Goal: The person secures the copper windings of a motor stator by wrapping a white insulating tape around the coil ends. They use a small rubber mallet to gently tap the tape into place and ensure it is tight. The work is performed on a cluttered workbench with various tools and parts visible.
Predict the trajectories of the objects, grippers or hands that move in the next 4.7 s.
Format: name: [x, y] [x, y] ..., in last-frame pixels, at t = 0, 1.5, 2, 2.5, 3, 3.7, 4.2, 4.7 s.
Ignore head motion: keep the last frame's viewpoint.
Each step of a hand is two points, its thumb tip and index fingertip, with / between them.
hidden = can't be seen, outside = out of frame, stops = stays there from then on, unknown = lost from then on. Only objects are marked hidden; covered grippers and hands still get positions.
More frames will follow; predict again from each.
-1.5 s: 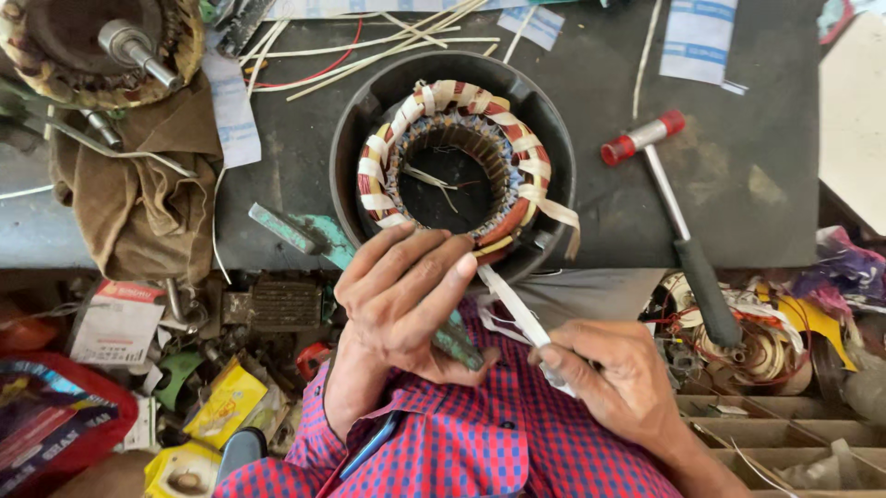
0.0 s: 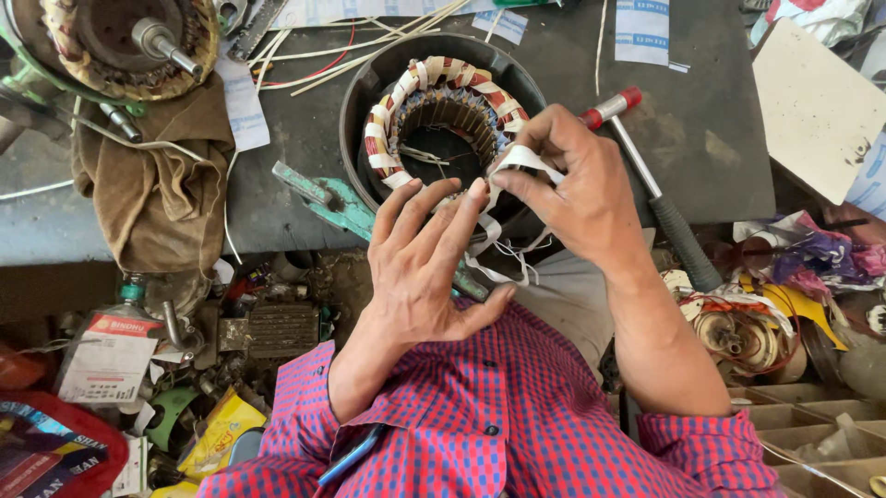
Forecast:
red-tipped mallet with black grip: [652, 188] [652, 188] [649, 183] [612, 271] [586, 293] [553, 282] [567, 260] [561, 259]
white insulating tape strip: [518, 160] [502, 146] [486, 224] [481, 235] [502, 199] [511, 209] [488, 235] [497, 237]
copper-wound stator in teal motor housing: [443, 142] [448, 130] [442, 144] [430, 158] [431, 157] [437, 152] [435, 156] [446, 154]
left hand: [512, 279]/[477, 183] [492, 195]/[451, 73] [491, 171]/[529, 68] [485, 171]/[511, 70] [476, 161]/[508, 66] [490, 162]/[506, 67] [480, 167]/[500, 76] [489, 171]/[528, 98]
right hand: [496, 177]/[523, 156] [475, 151]/[484, 129] [652, 226]/[671, 178] [620, 324]/[628, 271] [607, 324]/[600, 283] [597, 314]/[583, 283] [603, 310]/[596, 265] [598, 310]/[592, 261]

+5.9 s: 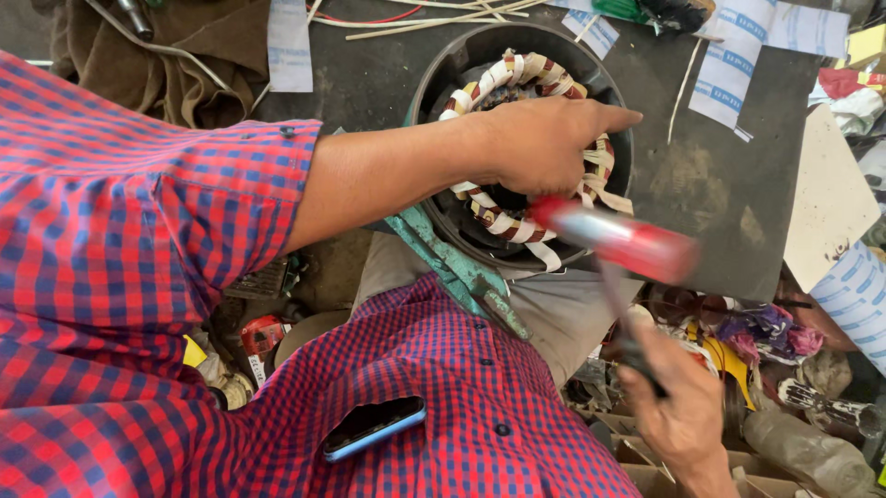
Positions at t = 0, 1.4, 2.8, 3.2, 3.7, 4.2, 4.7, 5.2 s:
red-tipped mallet with black grip: [619, 304] [581, 330] [605, 319] [576, 327] [682, 254] [679, 244] stops
white insulating tape strip: [545, 256] [586, 230] [584, 215] [587, 232] [547, 248] [567, 267] [537, 239] [520, 259]
copper-wound stator in teal motor housing: [523, 148] [523, 151] [520, 152] [519, 149] [517, 147] [562, 141] [569, 136] [569, 136]
left hand: [559, 181]/[630, 112] [553, 180]/[631, 104] [564, 182]/[633, 102] [558, 183]/[629, 102] [578, 178]/[686, 64] [587, 224]/[694, 136] [578, 248]/[643, 183] [573, 241]/[631, 176]
right hand: [628, 368]/[642, 322] [609, 360]/[608, 332] [608, 380]/[628, 333] [601, 369]/[612, 343] [672, 301]/[707, 270] [532, 293]/[535, 270] [500, 254]/[498, 247] [511, 282]/[508, 266]

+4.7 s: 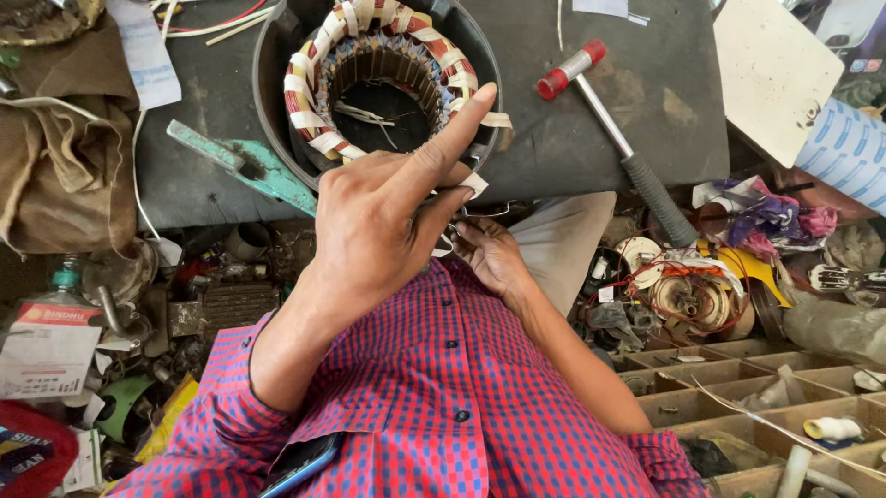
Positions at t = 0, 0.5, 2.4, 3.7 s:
white insulating tape strip: [468, 194] [457, 219] [542, 255] [500, 222]
copper-wound stator in teal motor housing: [379, 91] [379, 91] [379, 91] [354, 81]
left hand: [466, 188]/[468, 100] [454, 183]/[450, 99] [474, 251]/[507, 212] [460, 265]/[443, 250]
right hand: [461, 222]/[458, 216] [481, 244]/[474, 230] unknown

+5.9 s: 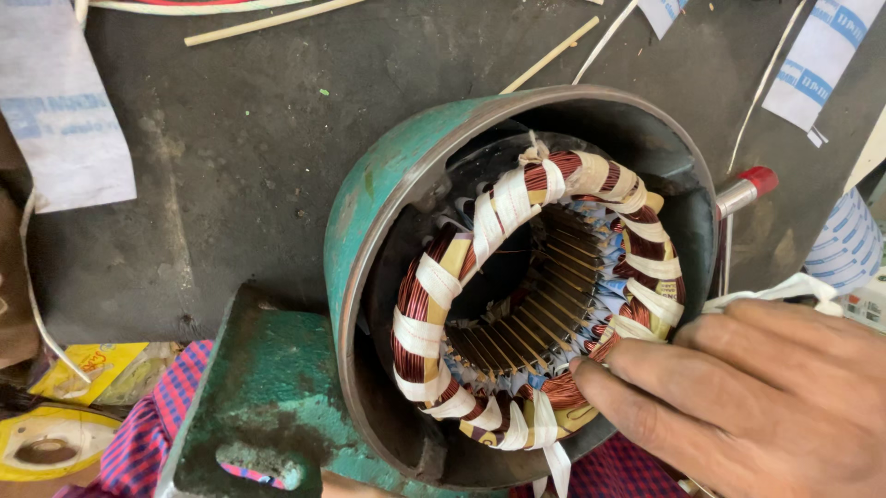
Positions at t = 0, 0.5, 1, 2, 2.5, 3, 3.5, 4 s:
white insulating tape strip: [775, 290] [572, 466] outside outside outside [613, 497] outside [766, 492]
copper-wound stator in teal motor housing: [526, 297] [520, 290] [540, 303] [563, 335] [623, 409] [594, 382] [570, 348] [568, 339]
right hand: [648, 426]/[594, 363] [598, 377]/[561, 340] [568, 362]/[566, 345] [593, 407]/[564, 394] outside [590, 450]/[608, 433] outside/[745, 483] outside

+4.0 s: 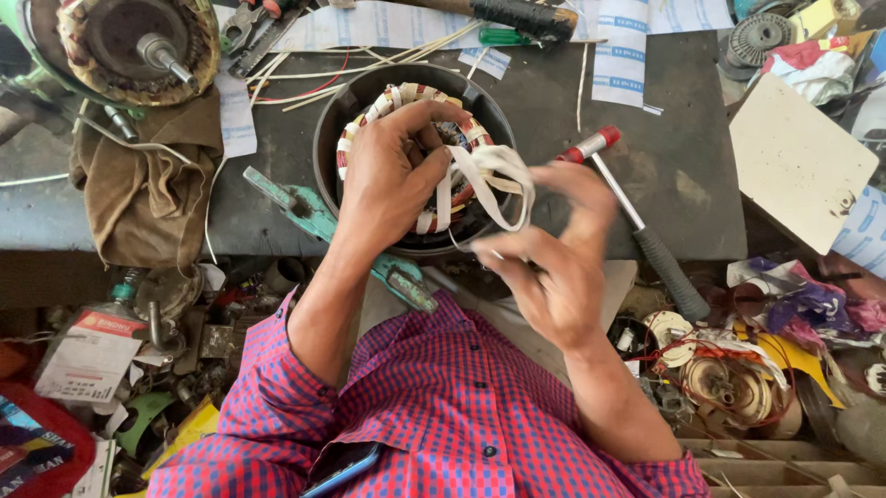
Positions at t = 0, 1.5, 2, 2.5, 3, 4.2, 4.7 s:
white insulating tape strip: [496, 177] [609, 279] [561, 283] [521, 278] [474, 238] [487, 235] [482, 243]
left hand: [443, 155]/[462, 122] [436, 156]/[460, 106] [464, 283]/[443, 183] [462, 296]/[448, 199] [439, 287]/[439, 186] [435, 289]/[443, 189] [460, 288]/[442, 187]
right hand: [483, 259]/[490, 248] [794, 369]/[765, 356] [641, 289]/[649, 286] [638, 309]/[661, 250] [481, 264]/[484, 257] [513, 254]/[495, 248] [491, 274]/[500, 265]

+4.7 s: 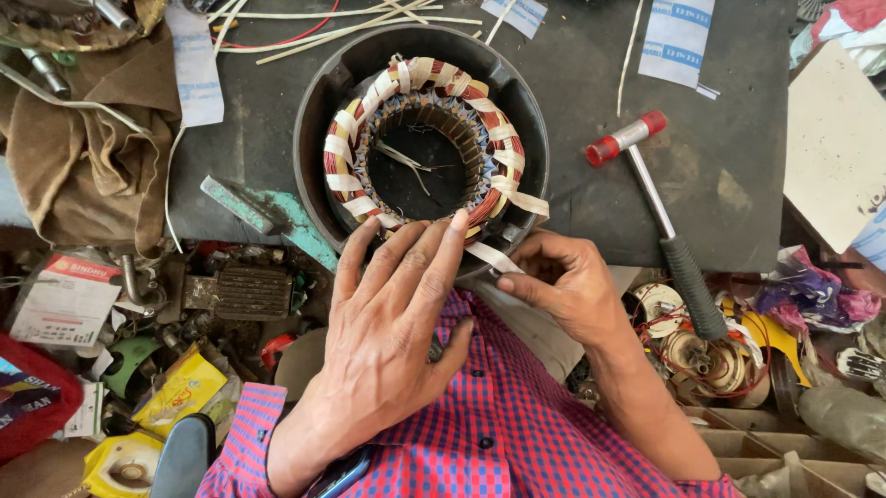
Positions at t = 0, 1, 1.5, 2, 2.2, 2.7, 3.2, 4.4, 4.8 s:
white insulating tape strip: [496, 259] [500, 256] [504, 262] [503, 257] [507, 266] [443, 249] [429, 213] [420, 294] [475, 278]
copper-wound stator in teal motor housing: [422, 149] [429, 132] [433, 136] [431, 162] [430, 170] [402, 168] [411, 163] [402, 157] [390, 146]
left hand: [466, 321]/[455, 209] [432, 301]/[461, 186] [429, 315]/[458, 207] [438, 328]/[436, 244] [426, 335]/[437, 245] [342, 319]/[361, 183] [414, 272]/[453, 127] [414, 206]/[446, 74] [415, 212]/[496, 149]
right hand: [502, 285]/[512, 274] [524, 291]/[516, 310] [538, 295]/[527, 312] [510, 281]/[499, 273] [513, 277]/[499, 268] [441, 245]/[438, 236] [436, 214]/[443, 208] [432, 169]/[437, 176] [486, 292]/[512, 273]

